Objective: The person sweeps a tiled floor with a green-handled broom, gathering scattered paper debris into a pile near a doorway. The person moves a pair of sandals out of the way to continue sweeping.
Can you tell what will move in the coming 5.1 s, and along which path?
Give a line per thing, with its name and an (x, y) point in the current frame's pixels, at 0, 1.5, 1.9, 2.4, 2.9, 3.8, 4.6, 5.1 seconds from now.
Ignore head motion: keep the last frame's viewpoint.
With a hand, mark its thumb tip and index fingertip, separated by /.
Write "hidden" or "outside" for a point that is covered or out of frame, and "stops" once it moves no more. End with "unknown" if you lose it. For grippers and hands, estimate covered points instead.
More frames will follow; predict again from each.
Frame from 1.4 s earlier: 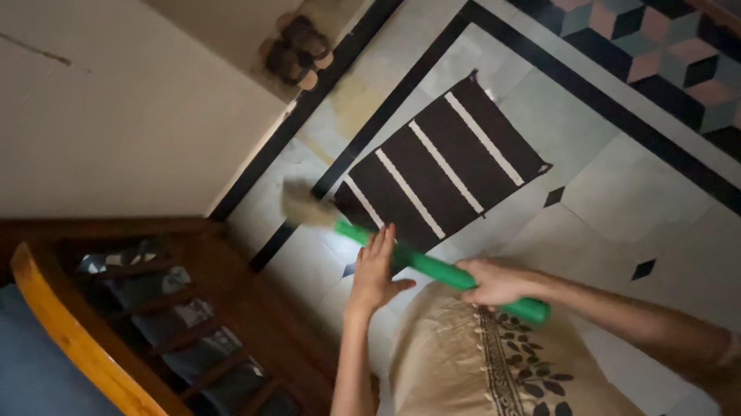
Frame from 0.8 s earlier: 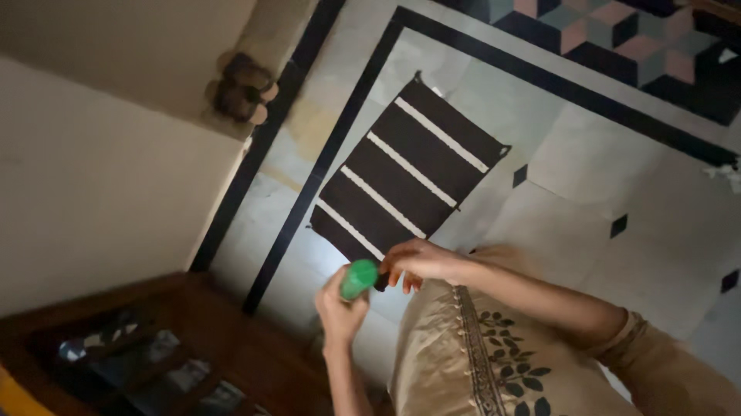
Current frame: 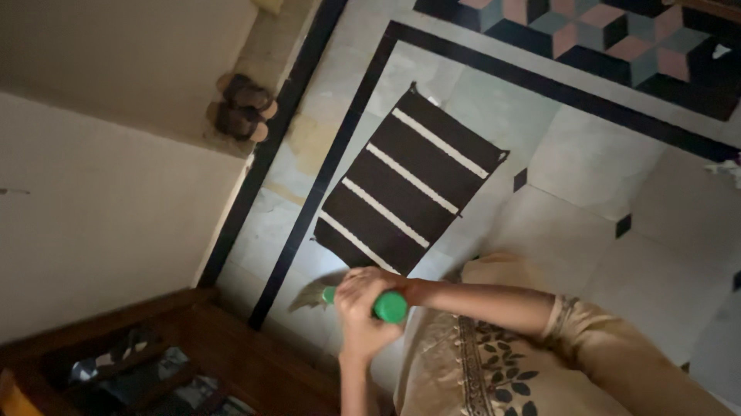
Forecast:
green-handled broom: (345, 298) (383, 159) (305, 305) (352, 200) (462, 135) (472, 118) (372, 131) (332, 182)
left hand: (396, 299)/(397, 289) (413, 274)/(396, 275) (378, 310)/(364, 315) (417, 275)/(415, 264) (473, 249)/(464, 246) (501, 199)/(494, 189) (395, 232)/(381, 245) (398, 199)/(394, 180)
right hand: (377, 318)/(357, 297) (376, 194)/(372, 187) (317, 325)/(313, 314) (362, 225)/(355, 217) (441, 165)/(442, 164) (440, 175)/(450, 153) (354, 167)/(360, 167) (350, 198)/(335, 190)

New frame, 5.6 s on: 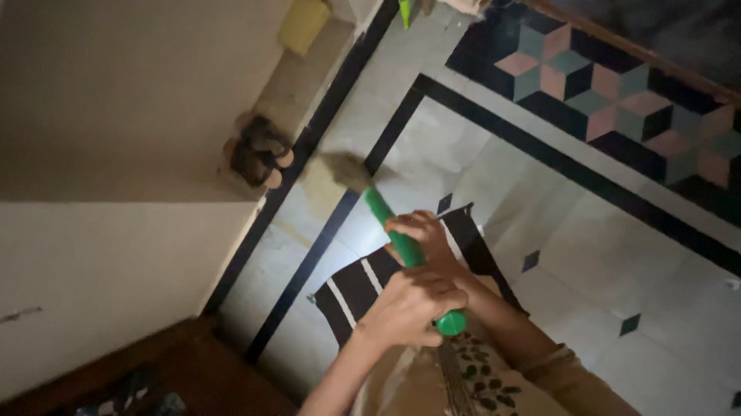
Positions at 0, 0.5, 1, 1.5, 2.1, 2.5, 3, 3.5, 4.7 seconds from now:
green-handled broom: (388, 220) (341, 190) (350, 143) (405, 134) (452, 163) (443, 164) (395, 156) (398, 138) (398, 193)
pair of dark-strapped sandals: (258, 151) (258, 151) (258, 151) (258, 151) (258, 151) (258, 151) (274, 137) (288, 152) (297, 236)
left hand: (435, 327)/(449, 309) (380, 307)/(394, 284) (337, 271)/(326, 266) (466, 251)/(470, 239) (455, 204)/(466, 166) (342, 168)/(334, 160) (285, 145)/(273, 146) (288, 149)/(276, 149) (302, 236)/(293, 228)
right hand: (385, 244)/(388, 230) (347, 216)/(347, 198) (341, 171)/(348, 157) (408, 172)/(411, 143) (485, 201)/(471, 202) (522, 241)/(534, 233) (479, 215)/(480, 190) (472, 216)/(471, 182) (427, 225)/(427, 217)

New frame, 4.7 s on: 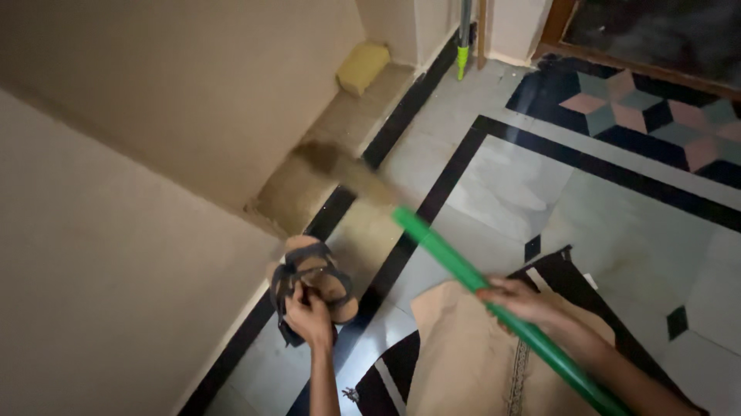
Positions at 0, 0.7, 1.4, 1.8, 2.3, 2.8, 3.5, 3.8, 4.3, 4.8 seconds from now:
green-handled broom: (440, 248) (470, 205) (467, 182) (467, 247) (472, 279) (469, 282) (507, 259) (580, 184) (527, 122) (683, 141)
pair of dark-strapped sandals: (310, 287) (323, 238) (317, 225) (293, 185) (294, 171) (293, 180) (302, 177) stops
left hand: (309, 291)/(299, 280) (318, 244)/(315, 233) (322, 218)/(312, 206) (312, 176)/(289, 166) (321, 213)/(310, 194) (313, 211)/(304, 210) (413, 242)/(412, 231) (459, 255)/(461, 242) (546, 204)/(549, 165) (582, 152)/(603, 124)
right hand: (479, 292)/(473, 282) (502, 267)/(502, 257) (534, 254)/(545, 231) (593, 332)/(612, 315) (600, 335)/(598, 307) (553, 298)/(546, 275) (536, 301)/(565, 302) (589, 261)/(606, 278) (546, 202)/(546, 190) (695, 206)/(669, 218)

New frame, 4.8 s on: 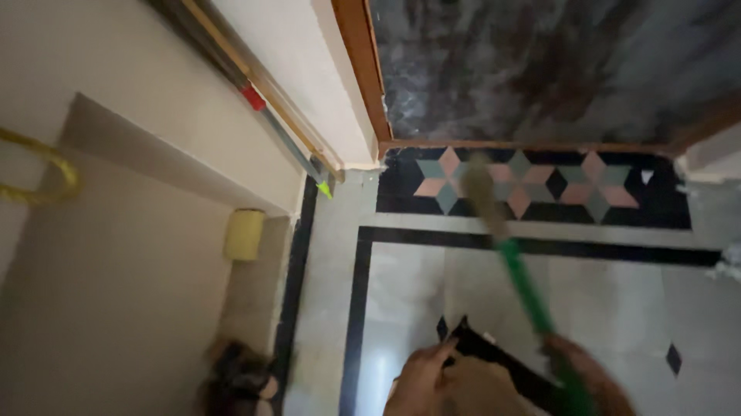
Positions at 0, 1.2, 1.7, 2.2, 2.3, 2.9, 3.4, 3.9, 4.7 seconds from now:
green-handled broom: (515, 268) (599, 252) (628, 296) (585, 389) (631, 381) (495, 317) outside outside outside
left hand: (452, 377)/(454, 339) (561, 395)/(566, 350) (582, 398)/(586, 348) (567, 397)/(579, 361) (560, 388)/(567, 357) outside/(591, 392) outside outside outside
right hand: (548, 333)/(538, 338) (612, 279)/(605, 283) (614, 339)/(621, 329) outside outside (525, 358)/(510, 334) outside outside outside

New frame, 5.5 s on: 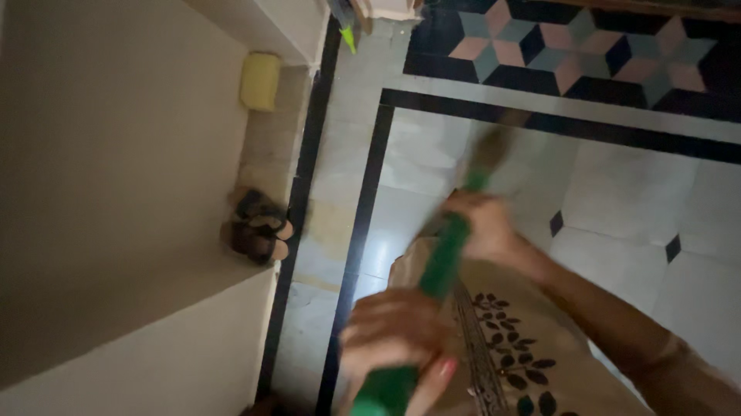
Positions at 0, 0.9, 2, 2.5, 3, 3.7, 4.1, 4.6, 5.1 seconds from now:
green-handled broom: (457, 225) (361, 247) (391, 161) (511, 123) (442, 97) (480, 119) (559, 119) (579, 154) (627, 201)
left hand: (449, 354)/(434, 361) (456, 283)/(451, 266) (462, 240)/(447, 242) (547, 250)/(539, 237) (482, 216)/(483, 211) (463, 187)/(462, 166) (494, 210)/(494, 188) (532, 195)/(520, 182) (530, 211)/(535, 213)
right hand: (443, 236)/(442, 209) (362, 271)/(356, 251) (394, 189)/(389, 172) (497, 151)/(501, 138) (457, 125)/(446, 115) (475, 150)/(478, 138) (565, 149)/(558, 157) (573, 185)/(580, 177) (647, 251)/(634, 252)

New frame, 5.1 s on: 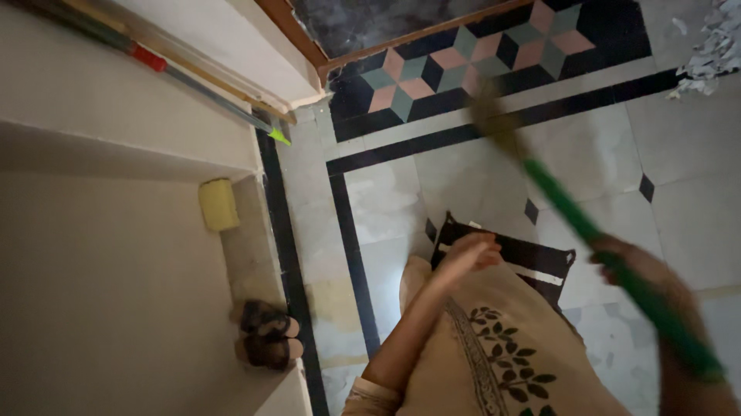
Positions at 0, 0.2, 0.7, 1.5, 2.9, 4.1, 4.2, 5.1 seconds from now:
green-handled broom: (562, 202) (631, 178) (417, 250) (420, 210) (279, 107) (351, 132) (346, 134) (358, 159)
wooden stick and grey-handled broom: (148, 53) (148, 53) (148, 53) (148, 53) (148, 53) outside outside outside
left hand: (485, 243)/(493, 239) (470, 238)/(476, 233) (414, 246)/(429, 244) (418, 230)/(430, 227) (164, 84)/(129, 93) outside outside (16, 75)/(13, 80)
right hand: (600, 245)/(592, 244) (630, 210)/(635, 198) (456, 276)/(445, 268) (460, 255)/(451, 234) (286, 84)/(272, 114) (396, 163)/(396, 151) (397, 174)/(392, 155) (388, 182)/(392, 180)

